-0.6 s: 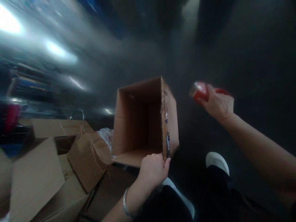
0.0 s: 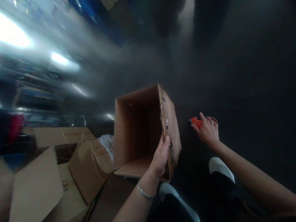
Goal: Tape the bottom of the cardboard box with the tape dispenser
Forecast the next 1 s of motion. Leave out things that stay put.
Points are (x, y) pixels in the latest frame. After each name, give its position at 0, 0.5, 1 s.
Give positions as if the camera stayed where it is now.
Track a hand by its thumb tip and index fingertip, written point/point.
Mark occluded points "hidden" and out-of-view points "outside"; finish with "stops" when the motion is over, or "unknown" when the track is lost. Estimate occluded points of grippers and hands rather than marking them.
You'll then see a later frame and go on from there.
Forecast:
left hand: (167, 138)/(168, 132) (149, 125)/(157, 118) (147, 108)/(156, 102)
right hand: (194, 125)/(200, 113) (177, 113)/(177, 99) unknown

